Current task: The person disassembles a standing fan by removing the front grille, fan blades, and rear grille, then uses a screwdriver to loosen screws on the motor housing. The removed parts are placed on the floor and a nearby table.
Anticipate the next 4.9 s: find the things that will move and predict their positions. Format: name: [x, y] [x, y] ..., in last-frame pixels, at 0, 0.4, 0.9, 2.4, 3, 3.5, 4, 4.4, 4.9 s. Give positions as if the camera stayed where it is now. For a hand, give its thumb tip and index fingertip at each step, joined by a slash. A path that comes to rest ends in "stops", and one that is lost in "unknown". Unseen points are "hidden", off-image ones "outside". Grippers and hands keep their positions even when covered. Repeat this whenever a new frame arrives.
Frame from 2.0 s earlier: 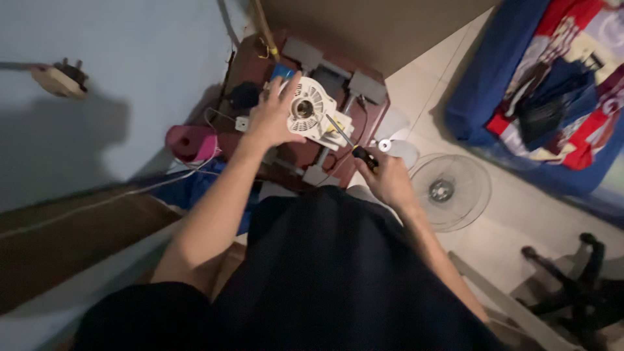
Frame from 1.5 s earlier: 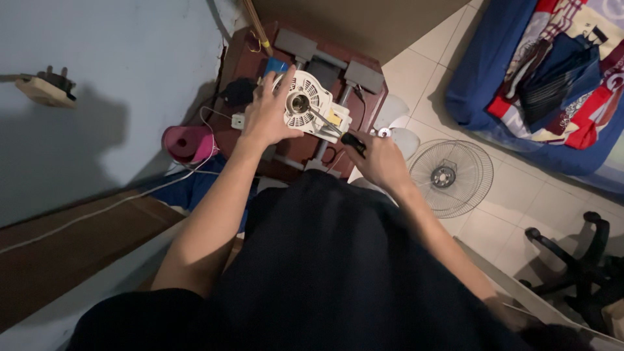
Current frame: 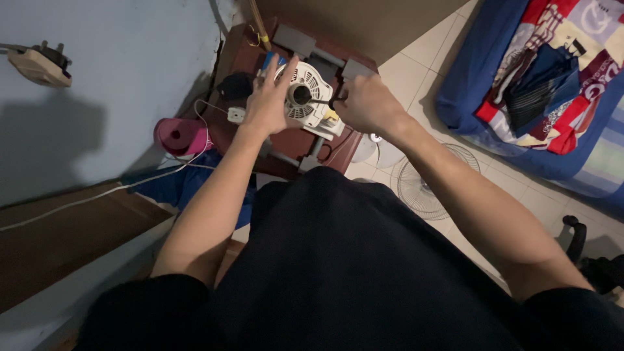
left hand: [299, 128]/[294, 59] [298, 129]/[295, 55] [298, 128]/[294, 56] [338, 96]/[346, 111] [333, 99]/[347, 111] [338, 106]/[348, 102] [335, 107]/[346, 104] [329, 101]/[343, 101] [321, 102]/[337, 104]
right hand: [338, 103]/[349, 101] [343, 111]/[347, 107] [350, 59]/[367, 61] [358, 117]/[354, 102] [362, 123]/[362, 102] [353, 113]/[366, 100] [349, 116]/[362, 95] [345, 133]/[336, 115] [347, 133]/[334, 119]

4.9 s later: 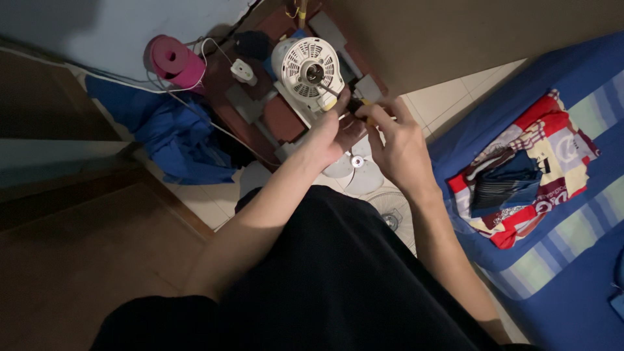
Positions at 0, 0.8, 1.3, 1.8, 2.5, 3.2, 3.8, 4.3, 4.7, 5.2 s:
black and yellow screwdriver: [353, 104] [351, 108] [350, 111] [350, 114] [351, 117] [356, 110] [368, 117] [368, 116] [371, 115] [377, 125]
left hand: [345, 92]/[357, 101] [342, 106]/[352, 104] [341, 110]/[350, 108] [342, 109]/[351, 114] [345, 120]/[350, 121] [334, 117]/[352, 127] [360, 109]/[368, 112] [357, 115]/[364, 116] [315, 130]/[325, 135] [309, 139]/[308, 138]
right hand: [365, 128]/[361, 110] [362, 122]/[379, 113] [356, 131]/[376, 104] [358, 141]/[363, 116] [363, 131]/[378, 111] [367, 133]/[362, 116] [377, 126]/[392, 116] [376, 122]/[389, 110] [384, 127]/[393, 113] [397, 139]/[393, 134]

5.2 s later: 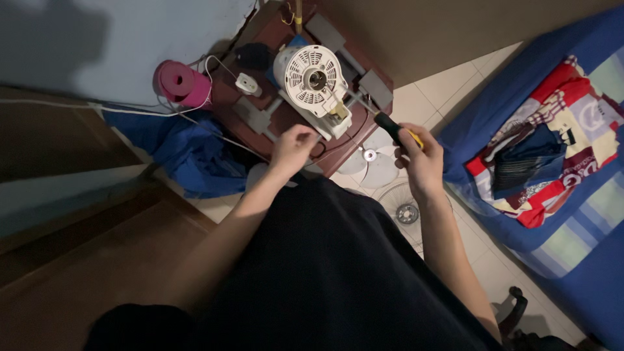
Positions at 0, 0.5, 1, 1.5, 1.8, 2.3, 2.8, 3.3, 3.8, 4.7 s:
black and yellow screwdriver: [381, 119] [300, 121] [251, 132] [249, 132] [250, 129] [249, 133] [298, 155] [367, 213] outside outside
small metal screw: hidden hidden [325, 87] [328, 85] [331, 84] [352, 123] [377, 171] [424, 283] outside hidden
left hand: [314, 137]/[314, 137] [309, 118]/[312, 119] [263, 122]/[266, 124] [261, 122]/[264, 129] [262, 121]/[265, 127] [262, 125]/[262, 136] [312, 154]/[311, 161] [376, 222]/[367, 224] outside outside
right hand: [403, 133]/[398, 127] [347, 125]/[341, 119] [329, 89]/[336, 88] [331, 88]/[335, 84] [331, 86]/[335, 78] [358, 118]/[358, 113] [383, 175]/[380, 172] [422, 291]/[429, 294] outside outside

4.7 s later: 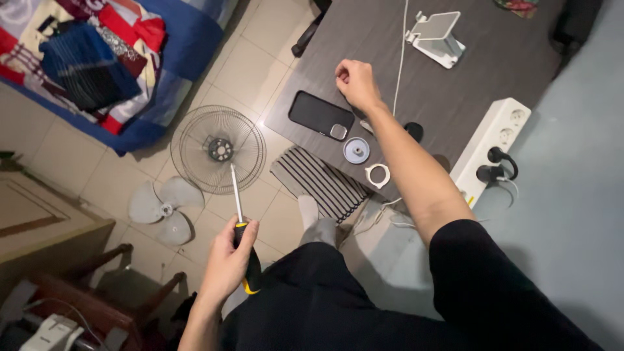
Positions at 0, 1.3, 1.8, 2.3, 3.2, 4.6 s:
black and yellow screwdriver: [242, 230] outside outside outside outside outside
left hand: [256, 224]/[254, 232] outside outside outside outside outside
right hand: [338, 79]/[339, 74] outside outside outside outside outside

